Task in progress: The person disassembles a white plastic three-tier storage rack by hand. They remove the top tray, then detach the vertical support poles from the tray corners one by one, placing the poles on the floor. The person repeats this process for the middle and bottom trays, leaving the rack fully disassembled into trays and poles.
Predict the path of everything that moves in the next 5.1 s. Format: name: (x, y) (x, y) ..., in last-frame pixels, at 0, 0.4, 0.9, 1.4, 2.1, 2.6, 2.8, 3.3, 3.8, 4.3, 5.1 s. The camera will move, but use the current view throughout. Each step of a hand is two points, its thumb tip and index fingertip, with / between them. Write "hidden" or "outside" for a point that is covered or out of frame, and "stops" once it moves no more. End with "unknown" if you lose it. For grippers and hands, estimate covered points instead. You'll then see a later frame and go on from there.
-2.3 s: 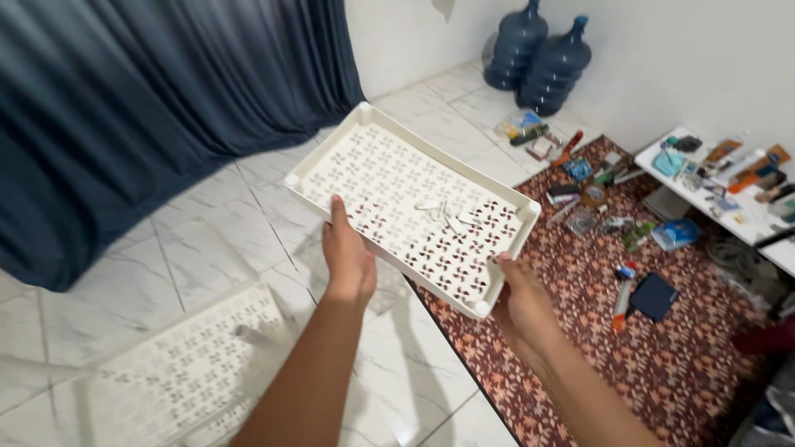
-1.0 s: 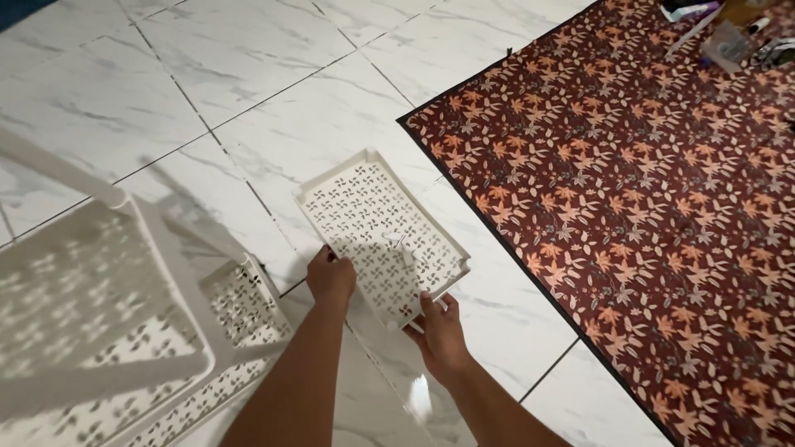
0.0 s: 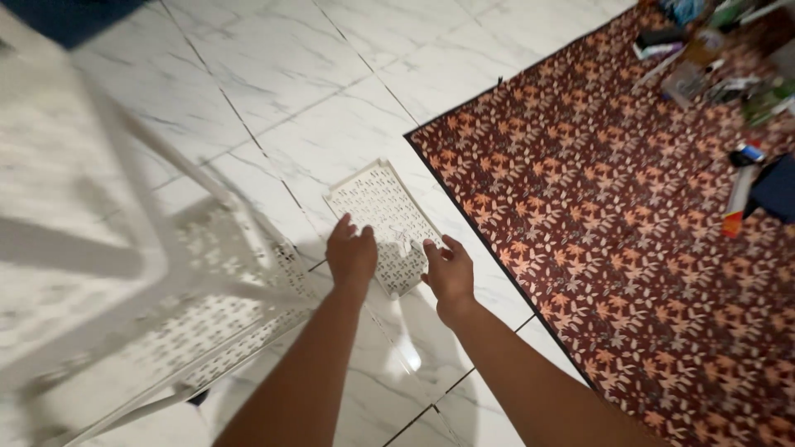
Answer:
white plastic pole: (68, 248) (68, 248) (68, 248) (143, 296) (145, 312) (139, 321) (118, 348) (65, 158) (277, 112) (357, 170) (379, 231)
left hand: (369, 230)/(347, 216) (348, 190)/(331, 151) unknown
right hand: (428, 242)/(442, 240) (433, 186)/(423, 158) (64, 404)/(14, 284) outside/(11, 377) outside/(54, 384) outside/(42, 409) outside/(6, 438) outside (195, 147)/(243, 225) (359, 200)/(366, 193) (387, 250)/(392, 241)

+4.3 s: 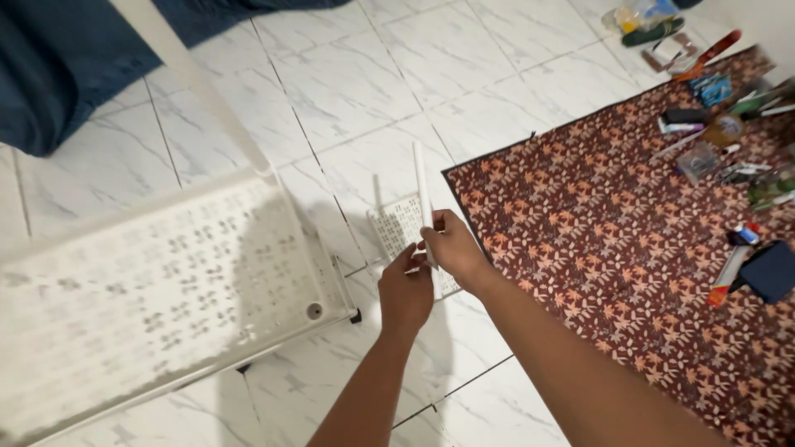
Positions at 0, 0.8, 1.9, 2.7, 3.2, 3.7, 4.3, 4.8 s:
white plastic pole: (425, 205) (413, 246) (406, 248) stops
white plastic pole: (193, 77) (193, 77) (193, 77) (202, 83) outside (350, 79) (417, 238) (426, 245)
left hand: (423, 265)/(418, 244) (415, 269)/(423, 269) (320, 247)/(251, 208) (318, 234)/(234, 168) (320, 233)/(239, 169) (327, 225)/(244, 168) (327, 225)/(248, 163) (337, 225)/(267, 163)
right hand: (426, 229)/(428, 223) (418, 264)/(422, 256) (302, 160)/(287, 131) (229, 85)/(243, 147) (144, 38)/(209, 107) (367, 120)/(364, 129) (418, 250)/(424, 250) (418, 267)/(426, 260)

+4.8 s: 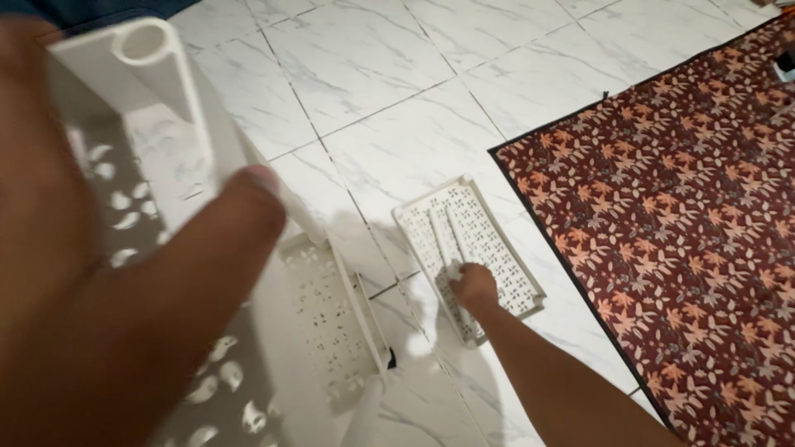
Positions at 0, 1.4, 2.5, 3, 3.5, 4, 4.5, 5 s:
white plastic pole: hidden hidden hidden hidden (491, 151) (473, 260) (466, 268) hidden
left hand: (270, 264)/(73, 120) outside outside unknown

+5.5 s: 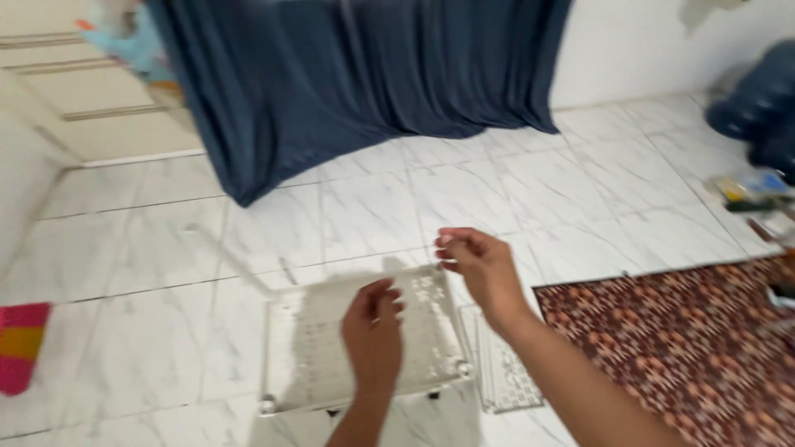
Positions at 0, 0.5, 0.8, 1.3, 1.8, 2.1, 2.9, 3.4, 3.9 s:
white plastic pole: (230, 258) (242, 273) (251, 266) (246, 262) (257, 264) (245, 244) (488, 190) (534, 325) (515, 366)
left hand: (383, 296)/(388, 281) (287, 322)/(254, 298) (281, 334)/(265, 303) (273, 340)/(259, 302) (292, 337)/(274, 309) (284, 344)/(272, 300) (483, 244)/(480, 222) (536, 350)/(532, 341) (512, 377)/(520, 379)
right hand: (444, 238)/(435, 234) (224, 282)/(240, 284) (228, 260)/(253, 295) (223, 262)/(242, 294) (243, 257)/(252, 292) (218, 258)/(249, 279) (494, 223)/(484, 228) (536, 342)/(535, 339) (513, 378)/(517, 377)

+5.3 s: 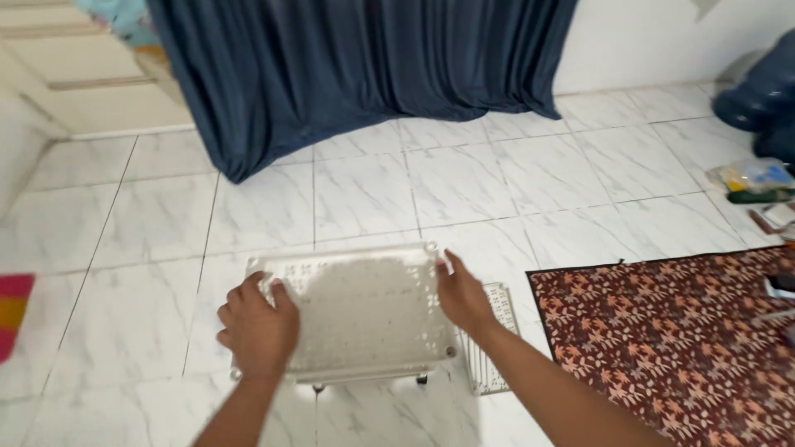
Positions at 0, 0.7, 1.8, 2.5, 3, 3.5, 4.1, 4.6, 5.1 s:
white wheeled storage rack: (350, 313) (344, 301) (318, 294) (335, 294) (329, 292) (328, 290) (320, 293) (315, 294) (313, 300)
left hand: (278, 285)/(261, 277) (241, 287)/(233, 275) (234, 285)/(235, 273) (275, 288)/(257, 259) (427, 347)/(437, 317) (414, 350)/(419, 320) (408, 345)/(406, 323) stops
right hand: (437, 261)/(446, 251) (441, 255)/(444, 246) (423, 249)/(430, 242) (440, 270)/(428, 278) (444, 315)/(438, 317) (434, 318)/(429, 323) (431, 320)/(418, 317) (424, 319)/(416, 319) (421, 323)/(407, 326)

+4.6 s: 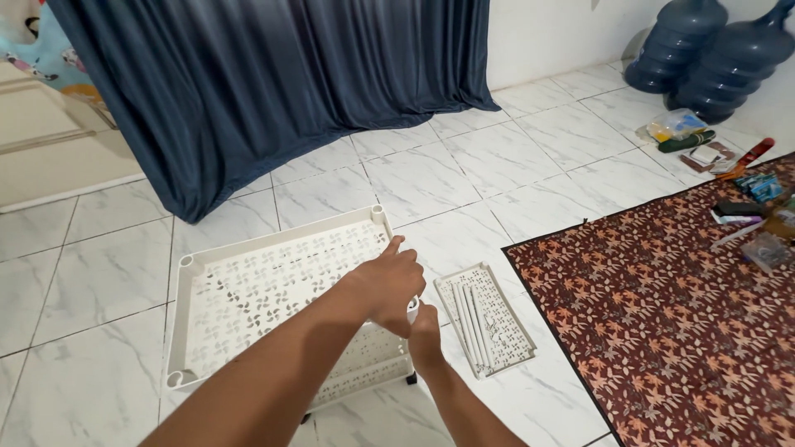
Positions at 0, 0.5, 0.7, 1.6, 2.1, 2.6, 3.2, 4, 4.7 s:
white wheeled storage rack: (292, 300) (290, 305) (288, 302) (286, 308) (283, 294) (281, 304) (284, 298) (280, 310) (267, 299)
left hand: (400, 326)/(398, 303) (406, 323)/(396, 304) (386, 338)/(386, 311) (403, 325)/(385, 311) (387, 211)/(361, 186) (379, 208)/(368, 213) (380, 205)/(369, 212) (386, 204)/(369, 213) (392, 333)/(384, 308)
right hand: (418, 306)/(409, 310) (415, 308)/(402, 317) (410, 308)/(392, 316) (404, 315)/(399, 321) (387, 257)/(384, 248) (364, 225)/(363, 217) (361, 225)/(361, 222) (376, 219)/(364, 224) (409, 286)/(401, 278)

